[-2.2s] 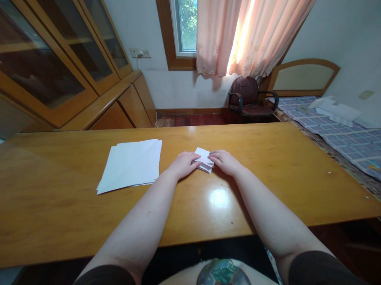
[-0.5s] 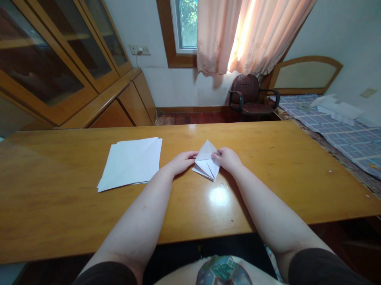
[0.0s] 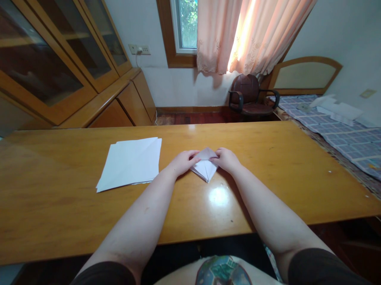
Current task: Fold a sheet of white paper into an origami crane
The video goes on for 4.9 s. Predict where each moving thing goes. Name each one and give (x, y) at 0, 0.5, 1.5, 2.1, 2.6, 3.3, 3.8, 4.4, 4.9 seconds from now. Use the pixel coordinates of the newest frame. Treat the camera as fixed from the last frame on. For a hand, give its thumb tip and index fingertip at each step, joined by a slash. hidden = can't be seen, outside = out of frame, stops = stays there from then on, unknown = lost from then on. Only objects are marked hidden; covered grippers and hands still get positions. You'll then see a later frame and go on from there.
left hand: (200, 159)/(202, 154) (200, 160)/(200, 157) (201, 162)/(202, 159) (199, 162)/(201, 157) (193, 157)/(198, 153) (195, 169)/(202, 166) (196, 165)/(203, 165) (199, 160)/(201, 162) (200, 164)/(199, 165)

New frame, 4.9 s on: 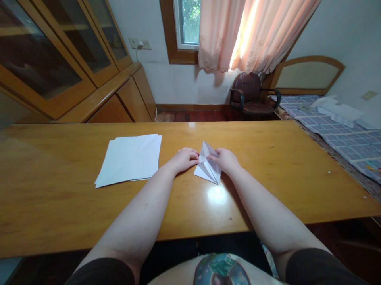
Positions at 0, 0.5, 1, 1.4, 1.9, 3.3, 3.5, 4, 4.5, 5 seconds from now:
folded white origami paper: (208, 164) (208, 165) (205, 161) (205, 160) (204, 159) (203, 164) (203, 163) stops
left hand: (199, 162)/(199, 162) (201, 162)/(197, 162) (200, 160)/(196, 163) (202, 161)/(198, 162) (201, 155)/(196, 162) (199, 158)/(197, 159) (199, 158)/(197, 159) (201, 158)/(195, 156) (199, 157)/(195, 153) (201, 158)/(198, 153)
right hand: (207, 156)/(214, 159) (210, 153)/(216, 153) (203, 169)/(203, 172) (207, 173)/(209, 173) (203, 172)/(207, 174) (215, 155)/(212, 155) (214, 157)/(210, 158) (207, 158)/(207, 158) stops

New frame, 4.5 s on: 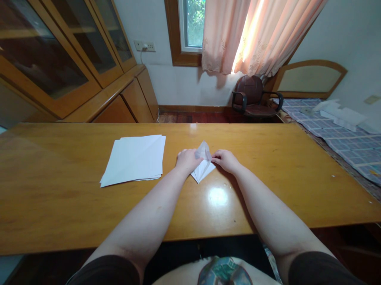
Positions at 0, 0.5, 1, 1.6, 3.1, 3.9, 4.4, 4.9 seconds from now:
folded white origami paper: (203, 163) (203, 164) (202, 164) (210, 169) (208, 165) stops
left hand: (203, 158)/(198, 155) (205, 159)/(201, 154) (203, 160)/(197, 152) (210, 161)/(207, 164) (206, 161)/(207, 158) (204, 162)/(204, 157) (206, 163)/(208, 158) (205, 158)/(204, 158)
right hand: (210, 159)/(210, 160) (210, 161)/(210, 160) (212, 155)/(211, 159) (212, 155)/(210, 155) (212, 156)/(213, 158) (212, 163)/(214, 162) (207, 164)/(210, 168) (212, 163)/(211, 163)

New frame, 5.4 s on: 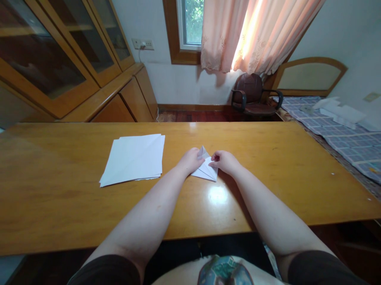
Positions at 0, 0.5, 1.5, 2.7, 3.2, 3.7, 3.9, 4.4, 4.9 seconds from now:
left hand: (204, 160)/(203, 157) (206, 160)/(206, 159) (202, 158)/(203, 152) (211, 172)/(203, 151) (210, 171)/(206, 157) (208, 171)/(208, 161) (210, 175)/(208, 161) (212, 176)/(207, 164) (211, 176)/(205, 166)
right hand: (210, 165)/(213, 162) (211, 160)/(211, 157) (210, 158)/(209, 156) (210, 170)/(205, 162) (210, 165)/(206, 164) (211, 162)/(209, 164) (214, 161)/(215, 165) (210, 163)/(209, 164) (209, 164)/(204, 162)

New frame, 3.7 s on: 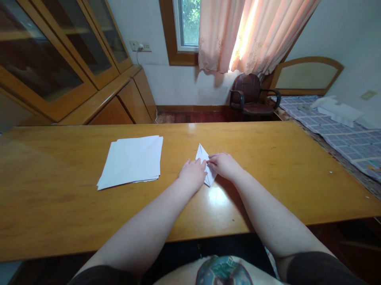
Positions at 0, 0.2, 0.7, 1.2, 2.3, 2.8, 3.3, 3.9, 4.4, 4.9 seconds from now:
left hand: (207, 172)/(206, 162) (209, 176)/(206, 162) (210, 176)/(205, 165) (210, 176)/(204, 167) (199, 158)/(198, 156) (205, 154)/(203, 147) (207, 155)/(203, 148) (203, 171)/(207, 162) (204, 181)/(208, 160) (201, 161)/(208, 161)
right hand: (209, 163)/(207, 165) (212, 162)/(213, 165) (208, 164)/(207, 165) (207, 165)/(202, 163) (203, 166)/(202, 160) (211, 156)/(210, 161) (216, 145)/(210, 152) (208, 163)/(204, 163) (208, 160)/(206, 162) (210, 162)/(209, 163)

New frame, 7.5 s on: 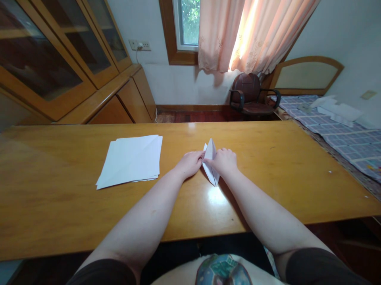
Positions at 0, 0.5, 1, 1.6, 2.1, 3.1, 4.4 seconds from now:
folded white origami paper: (211, 163) (213, 161) (207, 159) (209, 155) (208, 152) (206, 154) (202, 149)
left hand: (202, 159)/(208, 156) (202, 160)/(208, 153) (202, 162)/(205, 162) (203, 164)/(205, 164) (205, 163)/(203, 163) (200, 160)/(199, 162) (195, 153)/(193, 157)
right hand: (205, 158)/(218, 156) (212, 157)/(220, 157) (208, 161)/(209, 163) (203, 169)/(204, 165) (206, 161)/(207, 166) (207, 164)/(208, 164) (216, 160)/(218, 156)

